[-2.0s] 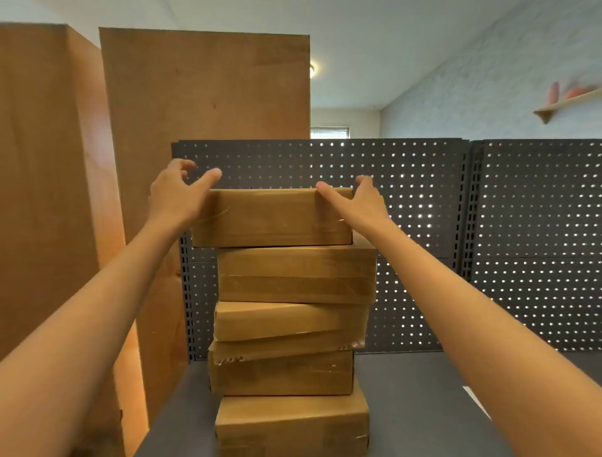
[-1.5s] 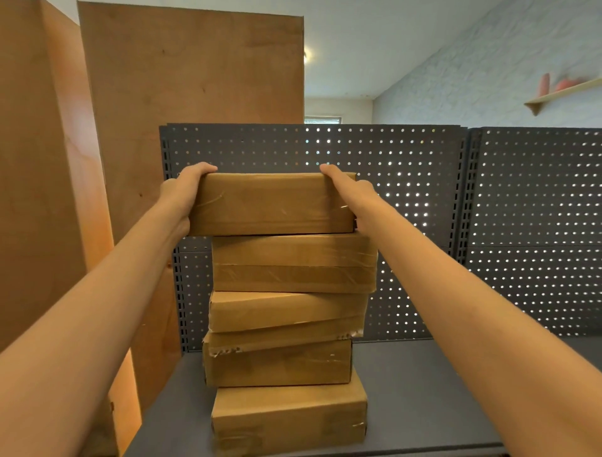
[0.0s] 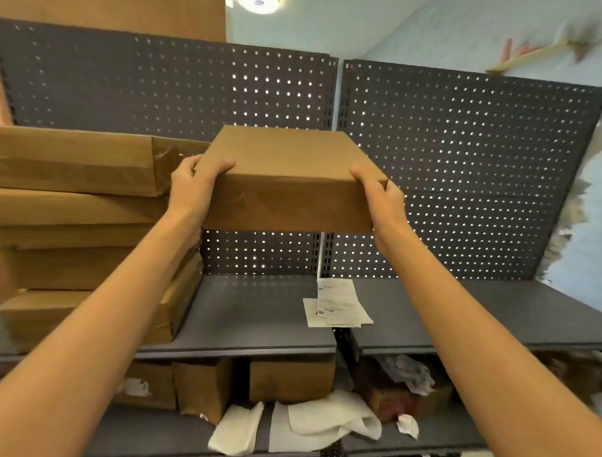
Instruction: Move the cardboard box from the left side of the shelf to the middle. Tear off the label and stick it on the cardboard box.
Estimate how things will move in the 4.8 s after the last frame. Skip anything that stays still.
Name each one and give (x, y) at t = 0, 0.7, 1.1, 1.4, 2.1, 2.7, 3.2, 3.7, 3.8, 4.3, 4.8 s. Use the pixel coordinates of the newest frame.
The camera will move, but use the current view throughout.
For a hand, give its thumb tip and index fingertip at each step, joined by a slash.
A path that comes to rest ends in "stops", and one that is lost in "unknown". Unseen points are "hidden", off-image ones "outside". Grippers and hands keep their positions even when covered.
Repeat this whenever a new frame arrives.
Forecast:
flat brown cardboard box: (290, 177) (257, 277) (256, 284) (256, 288) (250, 291) (245, 291) stops
folded strip of white labels on backing paper: (337, 309) (337, 309) (337, 309) (337, 309) (337, 309) (337, 309) (337, 309) (337, 309) (337, 309) (337, 309) (348, 317)
left hand: (227, 153)/(216, 153) (210, 267)/(196, 260) (210, 276)/(192, 265) (211, 280)/(193, 270) (205, 284)/(187, 275) (225, 278)/(219, 262) (297, 264)/(293, 260) (342, 260)/(334, 261) (345, 258)/(337, 257) (338, 283)/(328, 278) (338, 285)/(325, 283)
right hand: (352, 168)/(359, 179) (302, 271)/(317, 273) (301, 284)/(312, 284) (301, 285)/(311, 286) (295, 285)/(307, 285) (301, 279)/(320, 276) (351, 278)/(358, 273) (358, 280)/(360, 271) (356, 281)/(357, 271) (350, 283)/(351, 280) (344, 288)/(346, 280)

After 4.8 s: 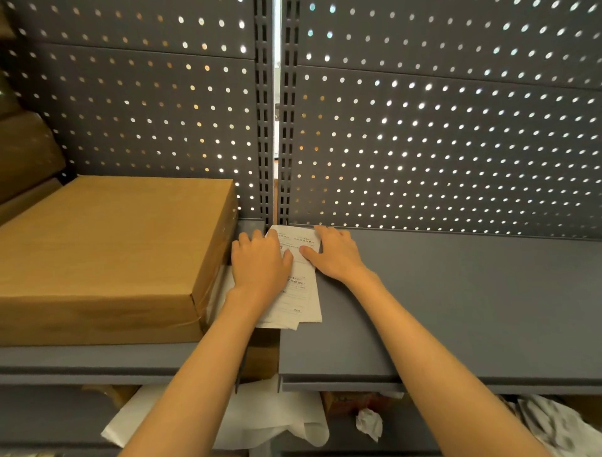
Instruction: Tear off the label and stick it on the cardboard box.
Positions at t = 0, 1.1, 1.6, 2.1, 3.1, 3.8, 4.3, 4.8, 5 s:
white shipping label: (293, 243) (307, 212) (312, 227) (313, 233) (313, 238) (309, 233) stops
folded strip of white labels on backing paper: (294, 297) (289, 292) (287, 299) (289, 301) (291, 301) (291, 300) (289, 301) (281, 296) (278, 295)
left hand: (288, 243)/(272, 237) (284, 189)/(279, 179) (302, 202)/(301, 203) (308, 203)/(305, 200) (308, 204)/(307, 203) (307, 201)/(303, 201) (308, 197)/(307, 202) (297, 201)/(298, 205) (298, 201)/(299, 203)
right hand: (302, 246)/(311, 231) (323, 199)/(331, 178) (310, 198)/(301, 185) (308, 204)/(302, 193) (305, 206)/(303, 205) (303, 196)/(303, 209) (303, 194)/(312, 218) (321, 205)/(300, 192) (313, 211)/(296, 203)

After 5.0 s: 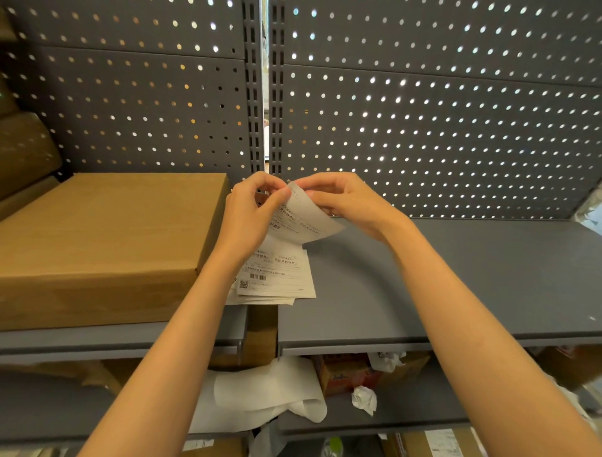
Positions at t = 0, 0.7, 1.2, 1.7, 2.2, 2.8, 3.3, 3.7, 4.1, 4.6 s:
white shipping label: (301, 216) (300, 209) (298, 198) (284, 182) (262, 163) (224, 146) (233, 169) (177, 168) (97, 158) (110, 186)
folded strip of white labels on backing paper: (275, 271) (271, 269) (273, 277) (272, 265) (274, 255) (281, 250) (275, 258) stops
left hand: (290, 186)/(291, 188) (286, 175)/(287, 179) (270, 160)/(273, 163) (252, 147)/(255, 150) (220, 129)/(225, 132) (174, 105)/(179, 109) (182, 128)/(186, 127) (116, 126)/(122, 124) (29, 115)/(40, 115) (68, 161)/(73, 162)
right hand: (304, 194)/(288, 188) (311, 200)/(300, 200) (322, 212)/(311, 206) (325, 217)/(321, 218) (334, 219)/(331, 219) (344, 217)/(331, 211) (317, 154)/(312, 156) (223, 147)/(224, 153) (147, 144)/(146, 136) (147, 170)/(146, 163)

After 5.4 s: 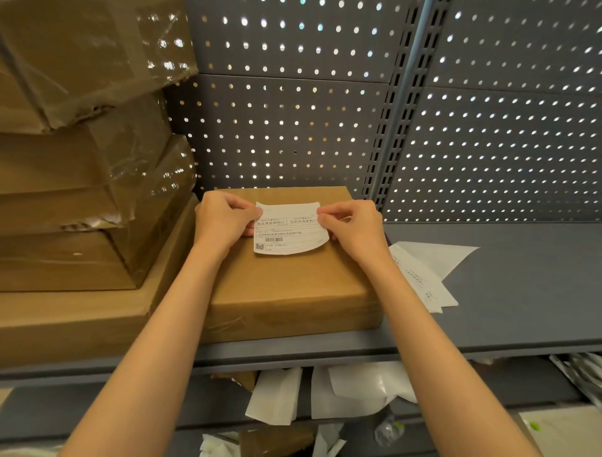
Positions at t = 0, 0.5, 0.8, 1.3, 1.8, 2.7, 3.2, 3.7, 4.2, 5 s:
left hand: (259, 207)/(259, 209) (261, 208)/(261, 213) (262, 211)/(260, 216) (262, 212)/(252, 216) (276, 195)/(283, 193) (257, 219)/(253, 198) (281, 244)/(279, 220) (274, 243)/(272, 211) (291, 262)/(287, 228) (226, 261)/(192, 235)
right hand: (322, 213)/(316, 208) (322, 215)/(315, 215) (326, 219)/(319, 223) (325, 220)/(325, 225) (306, 196)/(314, 218) (320, 215)/(322, 205) (297, 239)/(298, 221) (305, 235)/(304, 210) (301, 259)/(302, 233) (361, 248)/(387, 225)

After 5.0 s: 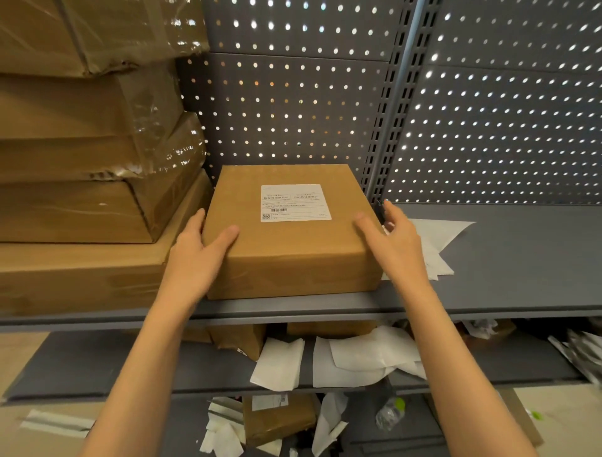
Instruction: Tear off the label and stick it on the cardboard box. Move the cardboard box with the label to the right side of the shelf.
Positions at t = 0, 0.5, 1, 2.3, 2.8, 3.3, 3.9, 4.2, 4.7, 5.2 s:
flat brown cardboard box: (293, 232) (292, 231) (331, 185) outside outside outside outside outside outside outside
white shipping label: (294, 203) (296, 201) (342, 161) outside outside outside outside outside outside outside
left hand: (235, 221)/(203, 200) (236, 217)/(212, 207) (268, 190)/(234, 156) outside outside outside outside outside outside outside
right hand: (360, 212)/(385, 195) (353, 219)/(361, 209) (406, 212)/(435, 185) outside outside outside outside outside outside outside

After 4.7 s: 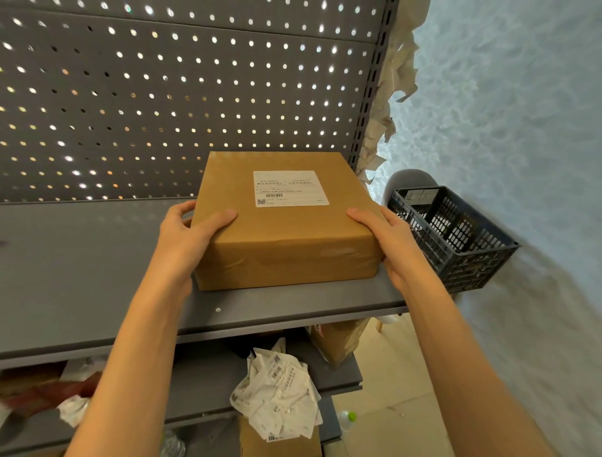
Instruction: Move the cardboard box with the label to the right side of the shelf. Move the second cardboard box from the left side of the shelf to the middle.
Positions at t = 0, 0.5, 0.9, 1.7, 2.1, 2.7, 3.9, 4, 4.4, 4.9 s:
flat brown cardboard box: (284, 221) (289, 220) (298, 223) (298, 223) (298, 223) hidden hidden hidden hidden hidden
left hand: (229, 201)/(197, 193) (233, 200)/(198, 192) (226, 187)/(197, 170) outside unknown
right hand: (349, 208)/(355, 201) (350, 206)/(358, 199) (365, 194)/(381, 176) (124, 216)/(129, 190) outside unknown

